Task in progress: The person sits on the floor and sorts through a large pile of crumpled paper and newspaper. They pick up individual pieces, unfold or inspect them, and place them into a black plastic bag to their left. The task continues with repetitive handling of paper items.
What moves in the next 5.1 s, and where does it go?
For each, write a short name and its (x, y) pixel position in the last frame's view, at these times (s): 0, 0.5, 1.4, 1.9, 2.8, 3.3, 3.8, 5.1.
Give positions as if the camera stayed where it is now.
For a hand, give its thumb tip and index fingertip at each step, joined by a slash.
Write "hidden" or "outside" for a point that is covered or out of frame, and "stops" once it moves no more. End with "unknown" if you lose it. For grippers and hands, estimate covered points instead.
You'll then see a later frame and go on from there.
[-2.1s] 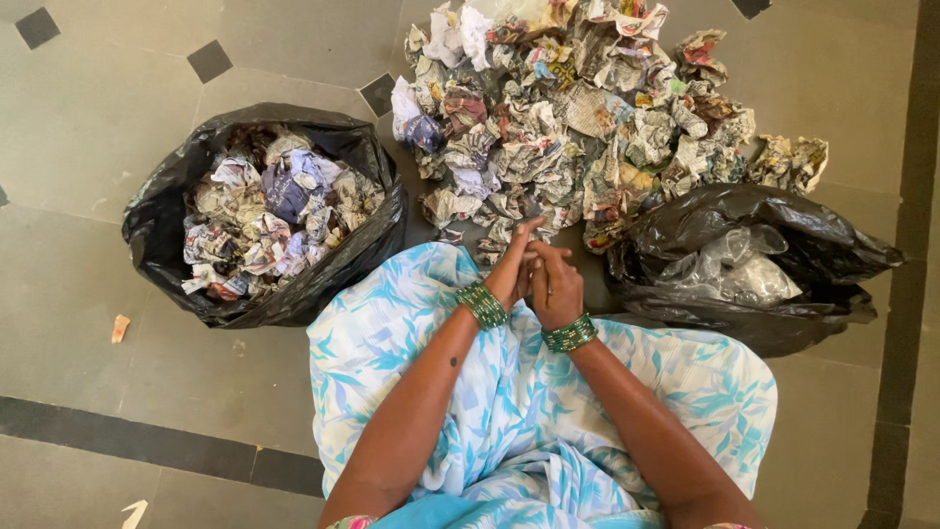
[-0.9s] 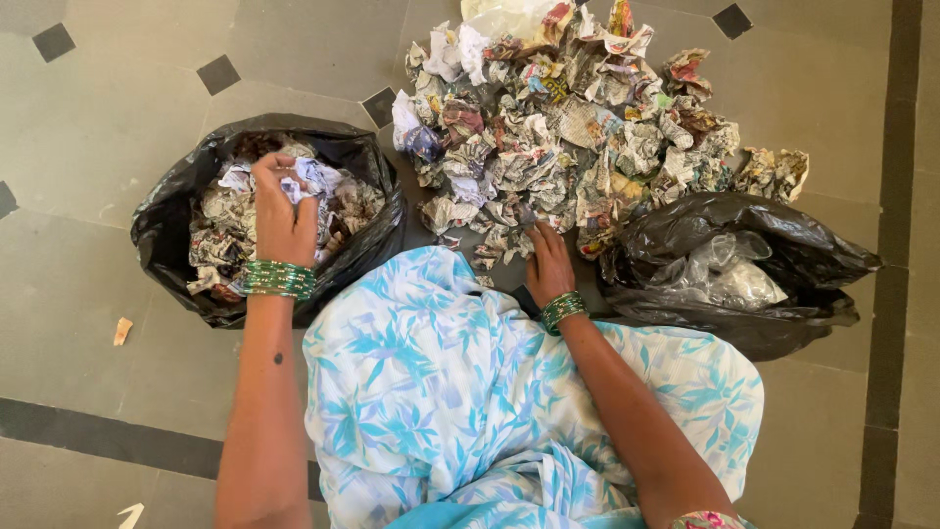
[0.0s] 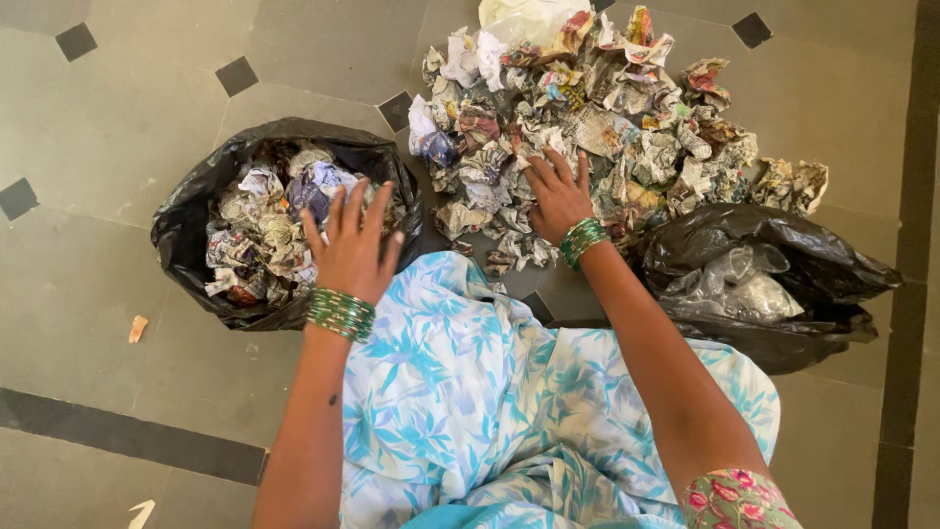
newspaper piece with red lettering: (540, 169) (561, 248) (578, 237) (572, 238) (549, 241) (553, 239) (573, 244) (552, 213)
left hand: (400, 234)/(385, 188) (543, 264)/(531, 231) (548, 248)/(522, 201) (552, 256)/(539, 242) (521, 228)/(520, 224) (476, 210)/(465, 197) (558, 268)/(542, 218) (549, 241)/(538, 230)
right hand: (536, 208)/(527, 171) (573, 268)/(582, 237) (587, 247)/(607, 222) (581, 253)/(609, 207) (548, 277)/(565, 244) (616, 245)/(621, 220) (609, 245)/(612, 227) (659, 218)/(624, 195)

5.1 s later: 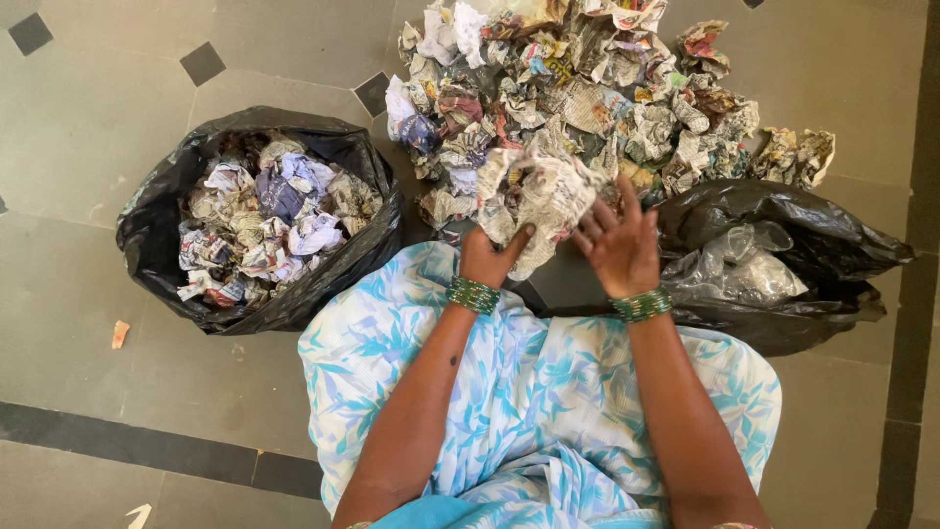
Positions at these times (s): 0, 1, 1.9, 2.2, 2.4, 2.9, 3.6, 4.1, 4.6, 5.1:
newspaper piece with red lettering: (535, 203) (544, 256) (550, 270) (551, 271) (557, 279) (544, 271) (558, 250) (547, 246) (529, 230) (546, 246)
left hand: (534, 232)/(523, 221) (506, 239)/(490, 217) (485, 275)/(494, 249) (496, 246)/(500, 235) (531, 274)/(516, 247) (488, 248)/(487, 235) (499, 249)/(474, 219) (513, 261)/(516, 271) (501, 257)/(491, 246) (523, 257)/(505, 288)
right hand: (643, 204)/(609, 182) (582, 240)/(601, 201) (591, 275)/(600, 252) (598, 265)/(603, 259) (602, 249)/(610, 244) (635, 240)/(643, 207) (592, 264)/(590, 258) (588, 248)/(597, 225) (549, 289)/(555, 295) (545, 327)/(582, 251)

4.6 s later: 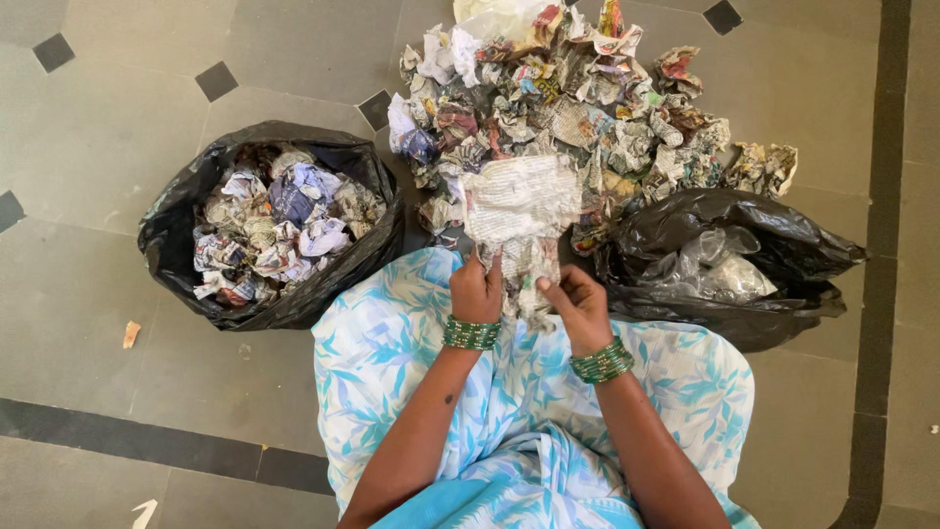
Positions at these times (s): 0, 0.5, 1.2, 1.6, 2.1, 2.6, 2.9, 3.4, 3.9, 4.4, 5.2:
newspaper piece with red lettering: (523, 228) (540, 241) (539, 266) (496, 261) (484, 255) (451, 262) (431, 265) (293, 226) (283, 233) stops
newspaper piece with yellow edge: hidden hidden hidden hidden hidden hidden hidden hidden (480, 191) (516, 235) (529, 231)
left hand: (497, 253)/(488, 244) (518, 253)/(502, 283) (538, 271)/(535, 241) (476, 254)/(498, 251) (474, 247)/(517, 239) (467, 253)/(479, 249) (405, 227)/(418, 246) (324, 217)/(298, 196) (274, 214)/(215, 185) (492, 239)/(488, 220) (494, 240)/(499, 225)
right hand: (543, 283)/(549, 289) (540, 316)/(573, 241) (551, 260)/(550, 229) (488, 294)/(480, 264) (485, 248)/(489, 253) (477, 242)/(470, 206) (462, 268)/(459, 231) (480, 220)/(478, 181) (487, 202)/(489, 171) (537, 242)/(538, 229) (567, 228)/(570, 221)

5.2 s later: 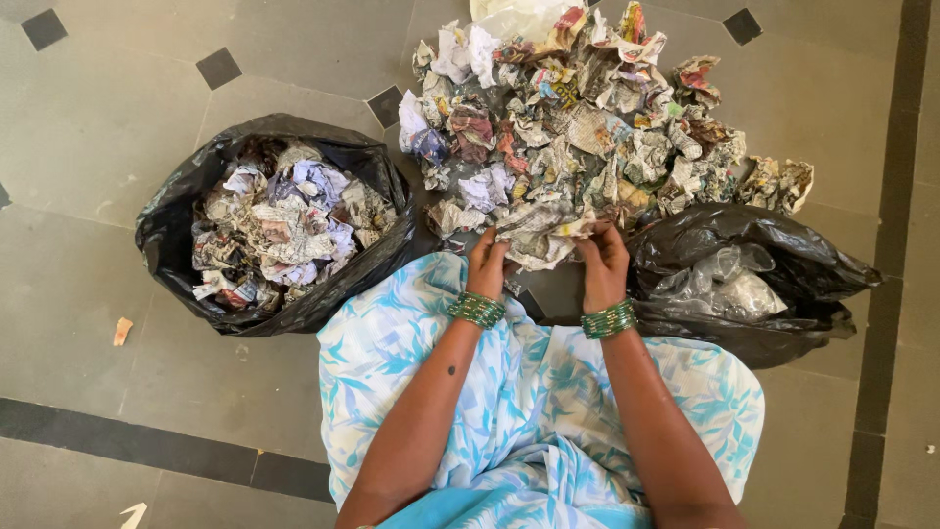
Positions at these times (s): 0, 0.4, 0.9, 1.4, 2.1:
left hand: (504, 243)/(508, 228) (509, 236)/(504, 245) (465, 223)/(494, 213) (517, 243)/(525, 235) (540, 253)/(548, 242)
right hand: (580, 235)/(583, 229) (592, 239)/(595, 233) (626, 247)/(614, 233) (546, 267)/(548, 242) (563, 255)/(567, 224)

